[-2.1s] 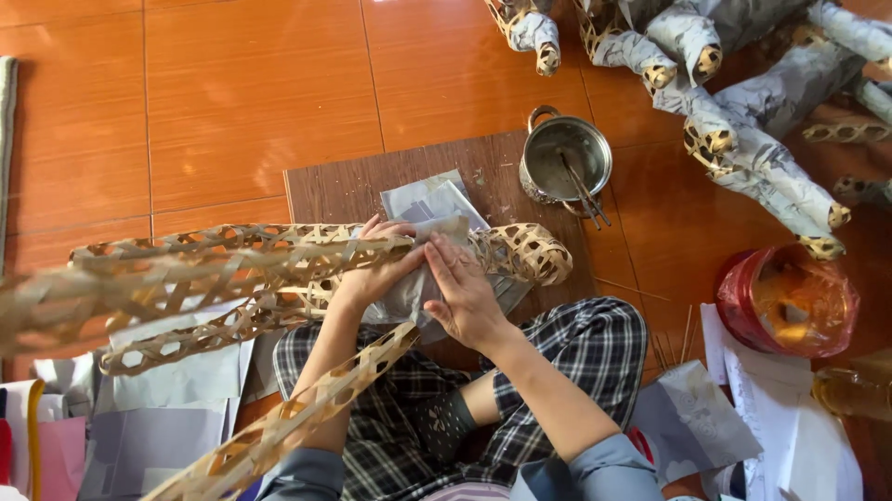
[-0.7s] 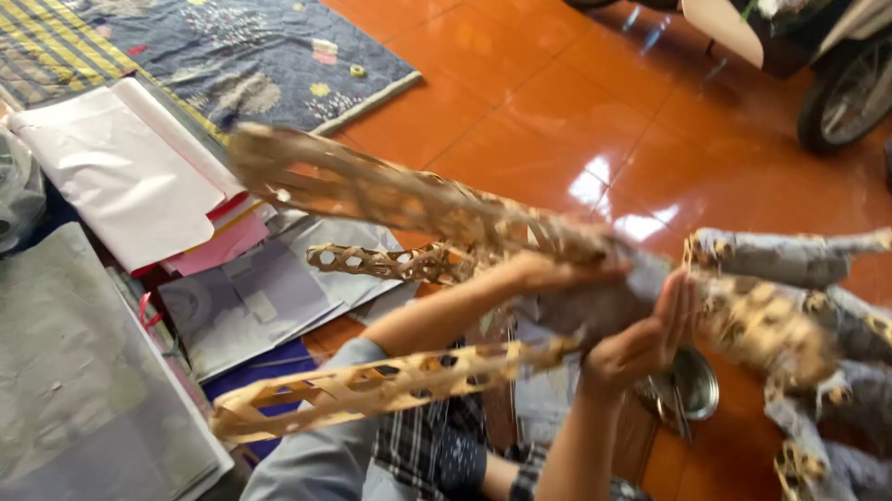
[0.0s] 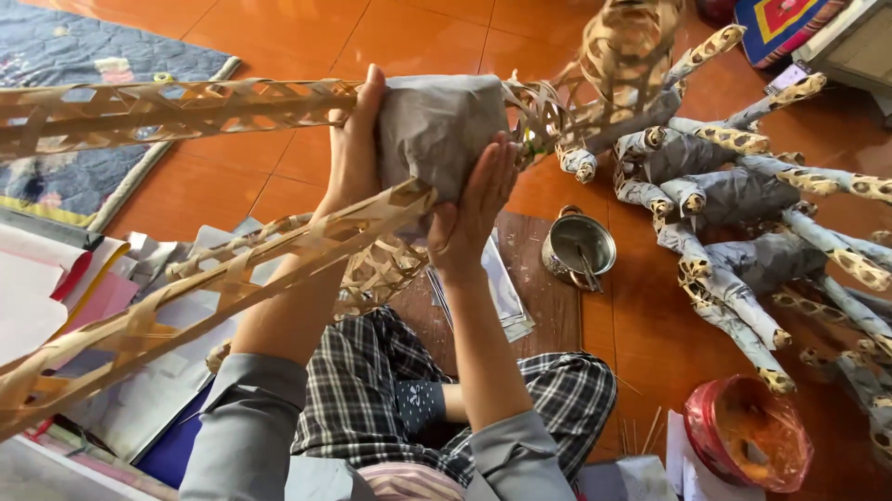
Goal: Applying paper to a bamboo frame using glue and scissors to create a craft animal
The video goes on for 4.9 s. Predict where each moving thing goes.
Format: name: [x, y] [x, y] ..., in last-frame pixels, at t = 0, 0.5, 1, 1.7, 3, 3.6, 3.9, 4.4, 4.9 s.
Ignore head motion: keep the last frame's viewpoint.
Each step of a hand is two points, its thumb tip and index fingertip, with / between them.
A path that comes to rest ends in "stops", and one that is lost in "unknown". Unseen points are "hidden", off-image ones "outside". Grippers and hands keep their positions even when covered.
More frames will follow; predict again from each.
woven bamboo horse frame: [411, 188] [397, 177] [382, 109] [372, 147] stops
pair of glue sticks (chopsticks): [588, 269] [588, 269] [588, 269] [588, 269] [592, 268] [575, 264] [566, 262] [455, 251] [455, 302]
grey paper sheet: [435, 132] [427, 106] [315, 77] [331, 133] [337, 139] stops
grey-purple paper sheet: [495, 285] [495, 285] [495, 285] [495, 285] [462, 287] [465, 271] stops
left hand: [381, 71]/[374, 109] [357, 69]/[351, 59] [257, 52]/[290, 51] [313, 174]/[328, 184] [432, 301]/[426, 289] [433, 293]/[428, 289] [445, 291]/[443, 284] [441, 295]/[441, 291] [439, 293]/[443, 296]
right hand: [449, 208]/[493, 153] [468, 197]/[491, 143] [462, 291]/[436, 271] [407, 204]/[406, 201] [554, 267]/[553, 272] [575, 275]/[575, 277] [567, 284]/[561, 280] [472, 285]/[468, 260] [459, 337]/[462, 319]

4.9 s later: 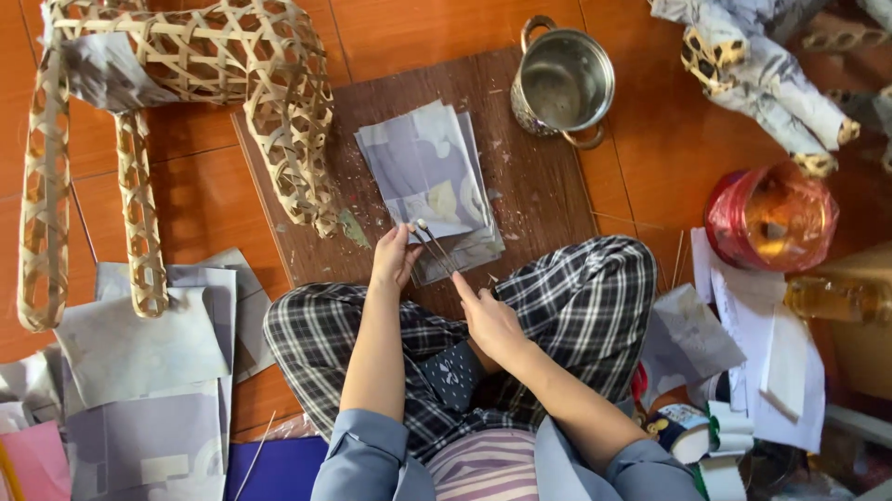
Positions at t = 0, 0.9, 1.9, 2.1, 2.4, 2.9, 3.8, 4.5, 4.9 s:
pair of glue sticks (chopsticks): [438, 250] [533, 87] [480, 192] [438, 249] [460, 213] [439, 166] [421, 138] [487, 240] [407, 176]
grey-purple paper sheet: [422, 171] [425, 181] [423, 174] [422, 173] [426, 174] [404, 181] stops
left hand: [405, 223]/[410, 221] [403, 226]/[399, 222] [405, 214]/[404, 218] [403, 224]/[407, 223] [405, 223]/[409, 222] [407, 248]/[411, 248] [404, 242]/[412, 241] stops
right hand: [465, 301]/[457, 272] [538, 142]/[538, 131] [517, 233]/[511, 213] [469, 301]/[457, 272] [479, 267]/[474, 239] [466, 212]/[461, 184] [456, 191]/[438, 169] [510, 285]/[509, 276] [460, 225]/[441, 199]

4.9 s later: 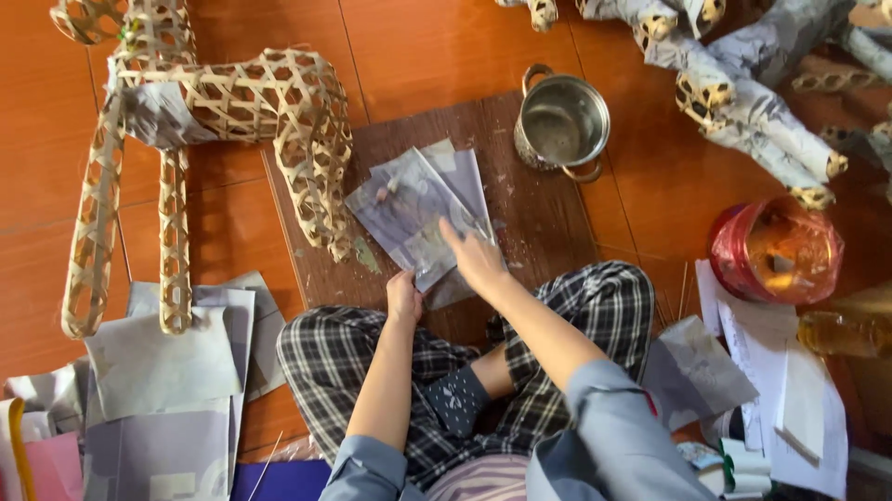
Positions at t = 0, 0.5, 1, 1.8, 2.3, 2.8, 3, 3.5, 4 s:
woven bamboo horse frame: [220, 103] [220, 103] [220, 103] [298, 176] [302, 172] [302, 172] [302, 172] [302, 172] [293, 174]
pair of glue sticks (chopsticks): [415, 206] [577, 139] [571, 159] stops
grey paper sheet: [160, 114] [160, 114] [152, 113] [244, 197] [253, 193] stops
grey-purple paper sheet: [414, 216] [417, 212] [435, 207] [454, 302] [408, 235] [406, 226] [404, 227] [394, 228] [385, 195]
left hand: [416, 265]/[421, 263] [422, 260]/[428, 259] [352, 231]/[342, 222] [361, 245]/[398, 240] [330, 232]/[357, 227] [362, 228]/[361, 232] [367, 227]/[366, 231] [361, 225]/[359, 226] [373, 225]/[361, 197]
right hand: [464, 251]/[446, 227] [581, 173]/[586, 163] [468, 202]/[455, 200] [432, 210]/[430, 211] [388, 148]/[408, 152] [384, 140]/[406, 145] [394, 148]/[406, 135] [370, 208]/[404, 157] [360, 205]/[413, 150]

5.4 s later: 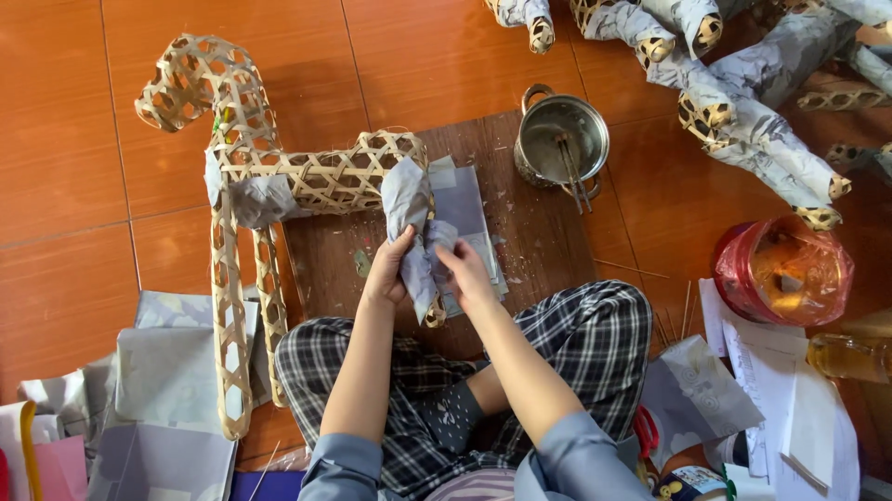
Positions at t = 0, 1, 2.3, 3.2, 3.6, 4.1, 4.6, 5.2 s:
woven bamboo horse frame: [314, 181] [312, 182] [232, 121] stops
pair of glue sticks (chopsticks): [573, 174] [573, 174] [573, 174] [573, 174] [579, 149] [551, 176] [410, 214] [501, 285]
grey paper sheet: [261, 199] [261, 199] [181, 139] stops
grey-purple paper sheet: [413, 234] [407, 221] [314, 146] [308, 163] stops
grey-purple paper sheet: [467, 216] [467, 216] [439, 221] [442, 219] [433, 220] stops
left hand: [420, 223]/[421, 225] [393, 221]/[414, 231] [313, 158]/[293, 145] [426, 258]/[427, 261] [408, 259]/[413, 258] [421, 266]/[413, 260] [417, 266]/[420, 266] [417, 268]/[420, 267]
right hand: [431, 246]/[439, 237] [404, 234]/[411, 229] [421, 256]/[424, 228] [448, 240]/[445, 209] [590, 171]/[594, 166] [572, 215]/[564, 207] [455, 263]/[433, 237] [506, 330]/[503, 323]

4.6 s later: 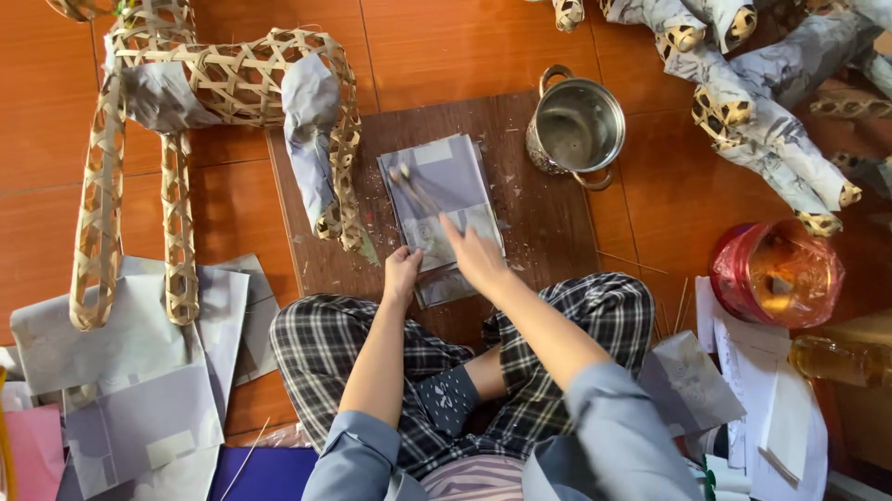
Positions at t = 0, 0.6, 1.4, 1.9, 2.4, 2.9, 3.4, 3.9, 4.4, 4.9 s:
pair of glue sticks (chopsticks): [422, 195] [512, 275] [466, 178] [523, 170] [575, 163] [454, 235] [440, 184] [507, 271] [588, 152] [593, 170]
left hand: [419, 249]/[422, 249] [421, 250]/[423, 250] [433, 257]/[433, 252] [433, 259]/[437, 255] [435, 254]/[431, 252] [436, 255]/[431, 245] [436, 255]/[431, 246] [424, 253]/[429, 252] [437, 249]/[440, 252] [442, 240]/[450, 249]
right hand: [466, 250]/[444, 221] [514, 321]/[510, 313] [496, 238]/[485, 200] unknown

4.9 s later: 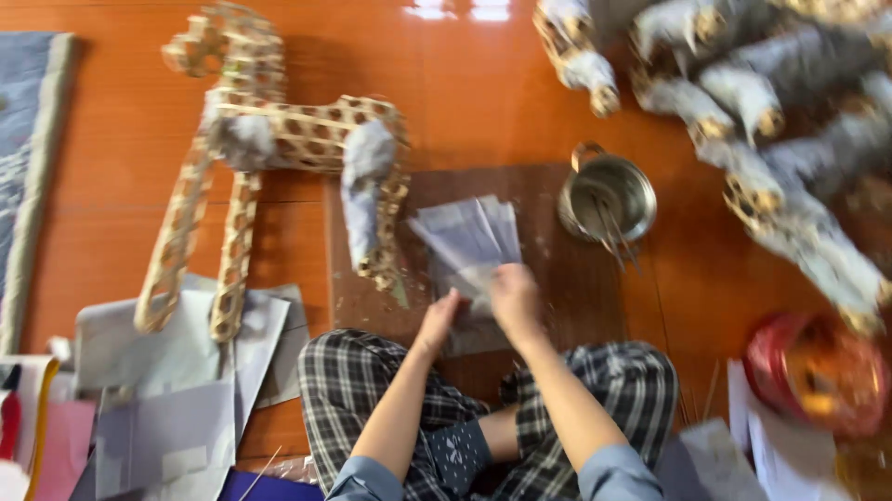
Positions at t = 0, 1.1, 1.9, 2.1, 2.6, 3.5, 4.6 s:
woven bamboo horse frame: [295, 136] [339, 135] [381, 163] [381, 163] [381, 163] [377, 157] [390, 157]
grey paper sheet: [243, 141] [245, 129] [328, 212] stops
grey-purple paper sheet: [365, 181] [443, 142] [514, 146] stops
grey-purple paper sheet: [464, 244] [555, 284] [395, 290] [378, 271] [389, 263] [373, 253] [370, 244]
left hand: [462, 291]/[468, 300] [276, 226]/[270, 204] [332, 300]/[342, 286] [278, 259]/[277, 239] [354, 217]/[345, 201] [345, 218]/[325, 210] [348, 209]/[322, 208]
right hand: [498, 280]/[496, 272] [621, 289]/[620, 264] [342, 215]/[347, 212] [327, 195]/[338, 193] [329, 186]/[332, 176] [354, 251]/[356, 218] [424, 255]/[414, 253]

